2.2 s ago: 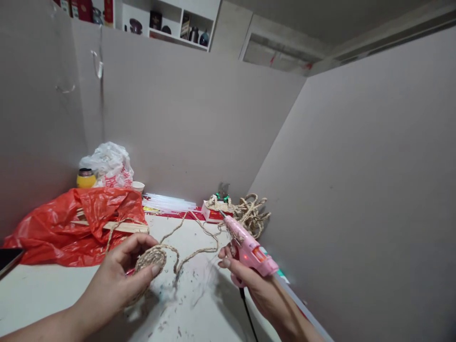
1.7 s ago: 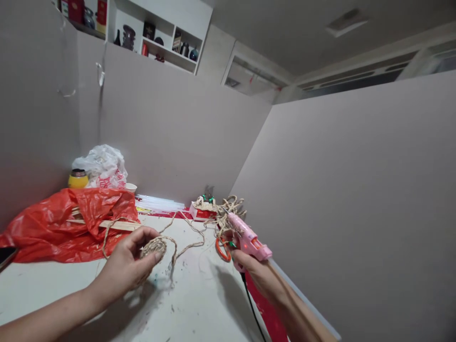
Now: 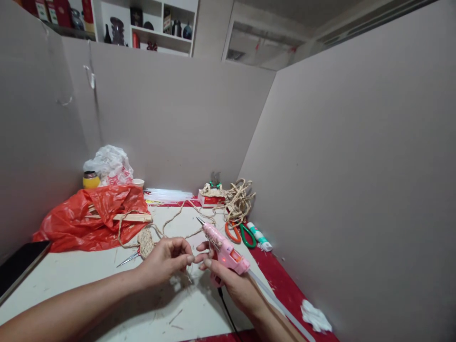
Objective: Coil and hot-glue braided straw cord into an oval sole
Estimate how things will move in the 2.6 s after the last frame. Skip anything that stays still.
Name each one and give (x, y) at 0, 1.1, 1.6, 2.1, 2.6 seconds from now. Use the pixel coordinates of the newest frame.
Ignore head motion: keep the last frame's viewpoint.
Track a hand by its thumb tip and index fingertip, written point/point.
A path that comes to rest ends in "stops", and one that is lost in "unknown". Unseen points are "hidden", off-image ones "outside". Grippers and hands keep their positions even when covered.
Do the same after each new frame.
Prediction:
pink hot glue gun: (224, 250) (252, 241) (233, 248) (274, 219) (211, 232)
left hand: (197, 259)/(191, 263) (201, 258)/(199, 270) (208, 244)/(204, 249) (140, 231)/(131, 239) (153, 237)/(143, 236)
right hand: (205, 257)/(202, 251) (230, 244)/(225, 243) (212, 253)/(209, 251) (247, 216)/(250, 220) (193, 234)/(194, 242)

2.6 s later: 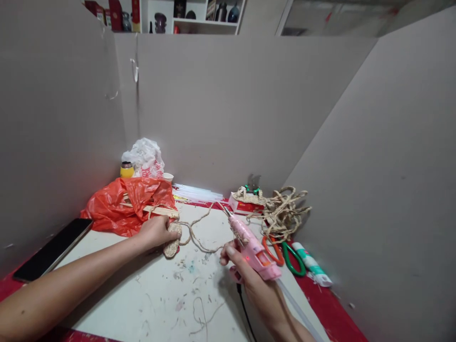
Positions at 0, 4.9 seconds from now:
oval coiled straw cord sole: (172, 238) (164, 257)
left hand: (179, 234)/(168, 230) (175, 252)/(171, 252)

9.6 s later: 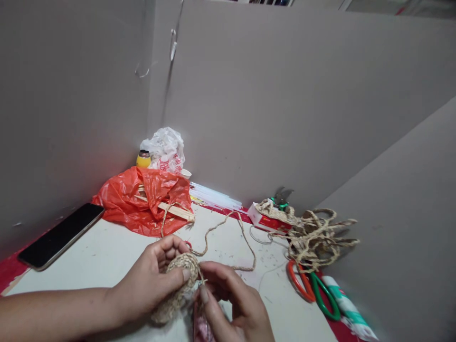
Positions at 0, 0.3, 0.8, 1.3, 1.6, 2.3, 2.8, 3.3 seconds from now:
oval coiled straw cord sole: (176, 288) (176, 297) (174, 295) (175, 296) (174, 296) (174, 298) (177, 298) (180, 296)
left hand: (190, 275)/(187, 261) (191, 272)/(189, 259) (189, 268)/(189, 256) (188, 268)/(186, 255) (186, 266)/(185, 253) (189, 266)/(186, 255) (192, 265)/(187, 254) (191, 271)/(192, 258)
right hand: (206, 289)/(197, 271) (203, 286)/(196, 266) (203, 284)/(199, 276) (201, 288)/(198, 284) (200, 286)/(193, 283) (191, 285)/(195, 282) (197, 292)/(195, 288) (183, 317)/(175, 313)

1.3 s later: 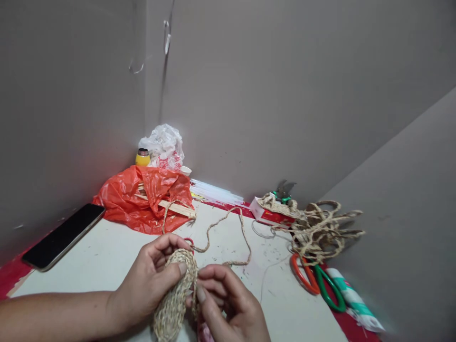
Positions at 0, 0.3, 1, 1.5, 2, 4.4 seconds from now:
oval coiled straw cord sole: (175, 294) (175, 293) (175, 295) (178, 295) (181, 294) (178, 251)
left hand: (188, 265)/(186, 253) (186, 263)/(185, 250) (190, 263)/(186, 252) (192, 262)/(187, 251) (191, 268)/(192, 255) (191, 249)/(194, 251)
right hand: (201, 285)/(199, 281) (201, 283)/(194, 280) (192, 283)/(196, 279) (197, 289)/(196, 284) (184, 314)/(177, 310) (228, 320)/(220, 289)

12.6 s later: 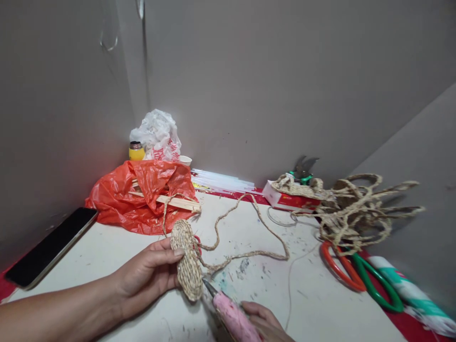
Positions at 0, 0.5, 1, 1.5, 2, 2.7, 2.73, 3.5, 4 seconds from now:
oval coiled straw cord sole: (187, 260) (179, 244) (194, 274) hidden (283, 277) (302, 301) (304, 302) hidden hidden
left hand: (187, 257)/(199, 245) (180, 241)/(187, 239) (205, 273)/(225, 245) unknown

